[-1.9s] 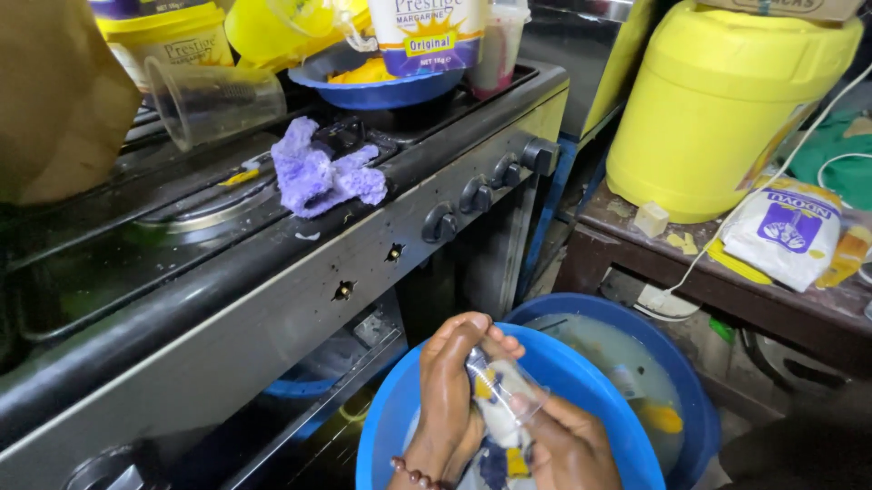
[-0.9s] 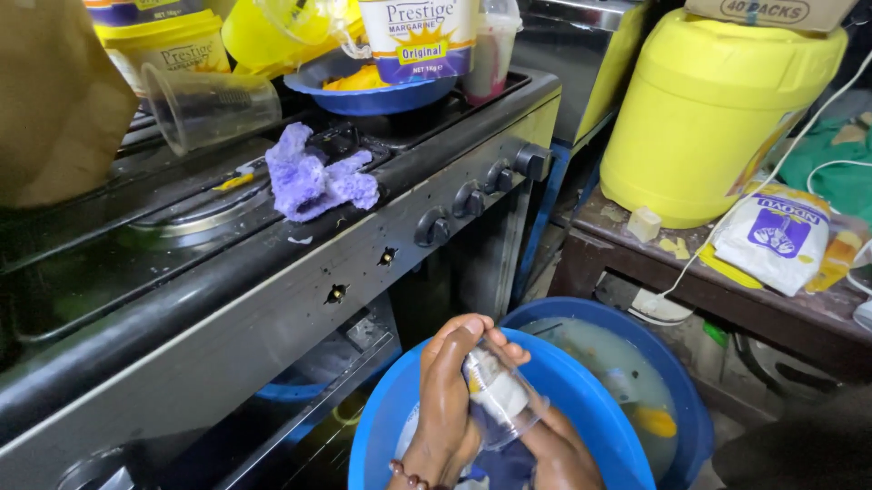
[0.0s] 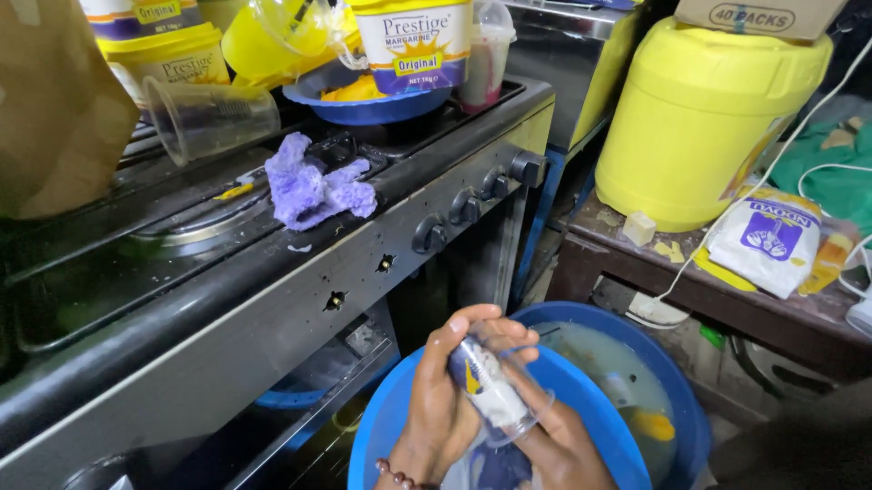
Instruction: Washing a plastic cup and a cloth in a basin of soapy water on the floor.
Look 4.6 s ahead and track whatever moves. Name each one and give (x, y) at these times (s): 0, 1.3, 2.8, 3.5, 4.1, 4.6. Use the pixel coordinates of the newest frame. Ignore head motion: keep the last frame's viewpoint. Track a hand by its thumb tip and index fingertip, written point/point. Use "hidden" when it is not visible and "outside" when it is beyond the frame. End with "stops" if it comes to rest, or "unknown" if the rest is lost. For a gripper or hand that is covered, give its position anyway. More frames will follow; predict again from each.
clear plastic cup: (501, 389) (502, 406) (493, 391) (488, 369) (500, 389) (501, 388)
navy, yellow and white cloth: (496, 406) (504, 415) (493, 391) (475, 363) (488, 381) (487, 382)
left hand: (465, 321)/(498, 320) (466, 330)/(508, 324) (471, 316)/(482, 311) (458, 303)/(477, 310) (474, 327)/(497, 322) (472, 319)/(485, 318)
right hand: (496, 401)/(478, 353) (508, 425)/(504, 362) (488, 438)/(490, 375) (511, 411)/(493, 377) (508, 405)/(500, 359) (492, 397)/(481, 344)

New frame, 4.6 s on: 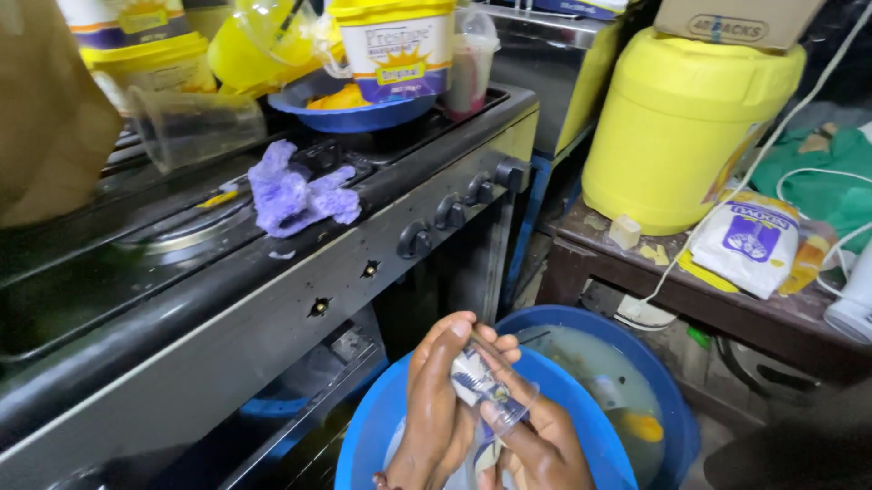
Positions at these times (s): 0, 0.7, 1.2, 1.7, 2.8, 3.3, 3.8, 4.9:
clear plastic cup: (490, 389) (489, 387) (493, 395) (468, 365) (480, 393) (554, 374) (551, 355) (548, 325)
navy, yellow and white cloth: (477, 384) (480, 379) (483, 381) (570, 359) (513, 361) (525, 403) (530, 398) (523, 383)
left hand: (462, 322)/(475, 320) (466, 322)/(476, 321) (470, 326)/(481, 337) (437, 307)/(449, 316) (458, 316)/(468, 323) (508, 366)/(525, 351) (495, 344)/(545, 336) (571, 392)/(522, 354)
right hand: (482, 398)/(471, 346) (476, 396)/(471, 359) (491, 391)/(472, 376) (591, 383)/(570, 331) (517, 388)/(506, 353) (542, 360)/(529, 344) (541, 347)/(563, 346) (579, 356)/(569, 321)

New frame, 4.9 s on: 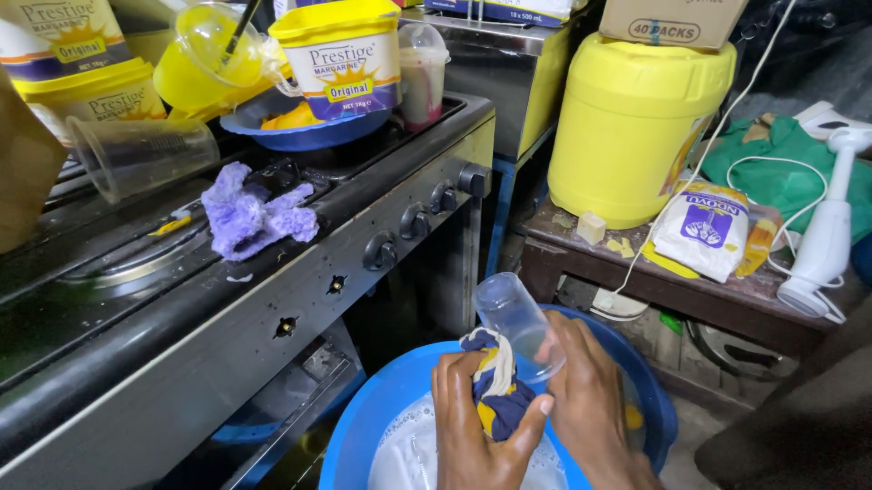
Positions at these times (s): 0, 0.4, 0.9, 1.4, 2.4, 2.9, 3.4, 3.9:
clear plastic cup: (519, 327) (498, 331) (500, 335) (499, 373) (510, 392) (482, 395) (482, 391) (454, 422)
navy, yellow and white cloth: (496, 387) (476, 367) (478, 347) (438, 359) (455, 381) (424, 380) (423, 379) (387, 405)
left hand: (542, 391)/(494, 357) (525, 376)/(472, 339) (514, 369)/(462, 308) (461, 338)/(451, 312) (456, 343)/(457, 335) (436, 349)/(424, 338) (430, 350)/(424, 341) (388, 356)/(395, 385)
right hand: (551, 354)/(539, 321) (525, 376)/(519, 350) (541, 367)/(519, 328) (524, 379)/(502, 359) (518, 365)/(513, 364) (495, 375)/(493, 367) (479, 370)/(491, 414) (454, 410)/(486, 451)

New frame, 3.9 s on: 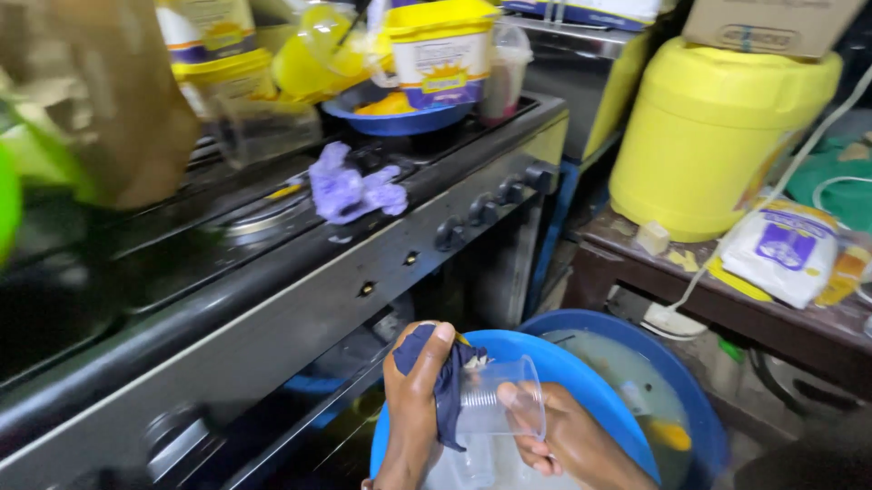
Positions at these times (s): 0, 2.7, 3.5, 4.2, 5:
clear plastic cup: hidden hidden hidden (507, 430) (514, 413)
navy, yellow and white cloth: (441, 370) outside (613, 353) (641, 358) (646, 359)
left hand: (446, 326)/(450, 354) outside/(235, 482) (491, 450)/(483, 450) outside/(511, 480) (478, 388)/(493, 405)
right hand: (500, 387)/(527, 430) outside (621, 319)/(608, 355) (662, 324)/(645, 356) (686, 319)/(632, 324)

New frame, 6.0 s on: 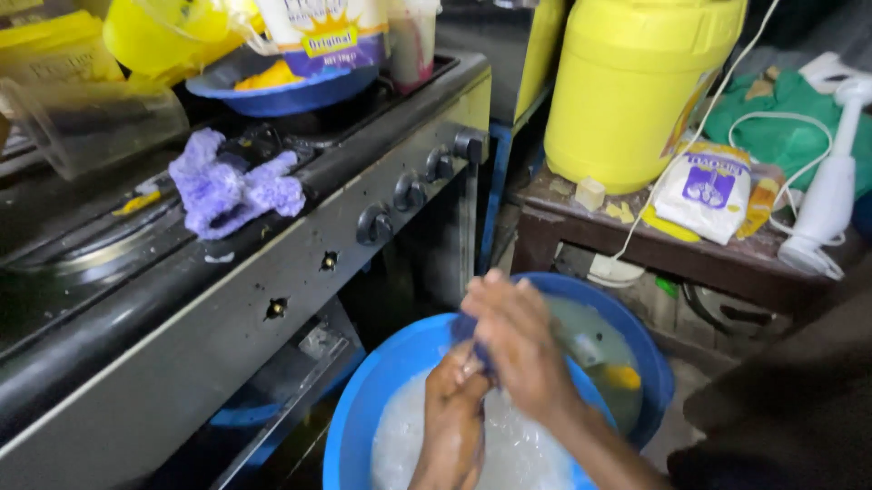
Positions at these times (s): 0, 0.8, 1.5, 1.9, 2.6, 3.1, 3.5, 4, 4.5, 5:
clear plastic cup: (471, 365) (464, 372) (490, 342) (492, 355) (458, 368) (473, 357) (449, 344) (430, 334) (448, 348) (436, 366)
navy, yellow and white cloth: (470, 333) (448, 342) (500, 300) (488, 314) (455, 338) (511, 378) (553, 327) (507, 345) (463, 351) (440, 376)
left hand: (493, 373)/(497, 335) (505, 389)/(507, 391) (479, 332)/(490, 304) (455, 327)/(491, 311) (481, 382)/(460, 376) (494, 356)/(478, 345) (476, 351)/(456, 314) (438, 331)/(420, 309) (404, 306)/(413, 306) (416, 312)/(419, 303)
right hand: (491, 325)/(467, 301) (469, 340)/(446, 326) (531, 286)/(486, 295) (519, 291)/(469, 315) (482, 369)/(457, 334) (505, 325)/(482, 347) (565, 288)/(540, 290) (491, 372)/(492, 344) (469, 386)/(462, 363) (455, 394)/(448, 344)

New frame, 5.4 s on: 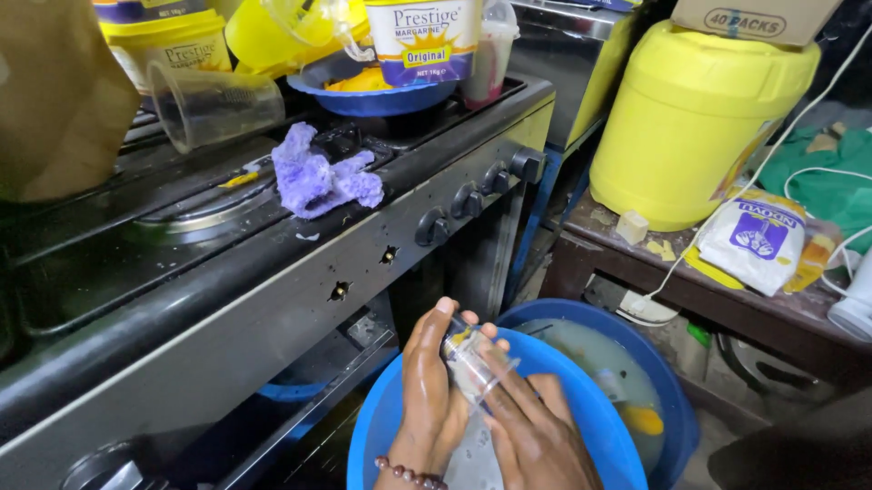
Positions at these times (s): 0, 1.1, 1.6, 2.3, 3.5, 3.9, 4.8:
clear plastic cup: (477, 362) (475, 362) (481, 365) (470, 357) (492, 381) (516, 391) (567, 344)
navy, yellow and white cloth: (469, 362) (469, 376) (478, 384) (471, 387) (521, 353) (531, 340) (522, 389)
left hand: (448, 304)/(460, 311) (445, 306)/(470, 303) (451, 310)/(469, 304) (437, 309)/(444, 311) (474, 313)/(482, 319) (494, 322)/(509, 334) (500, 349)/(523, 346)
right hand: (496, 417)/(473, 358) (483, 398)/(465, 369) (480, 396)/(468, 352) (488, 395)/(467, 360) (524, 385)/(524, 347) (538, 346)/(530, 310) (553, 349)/(518, 336)

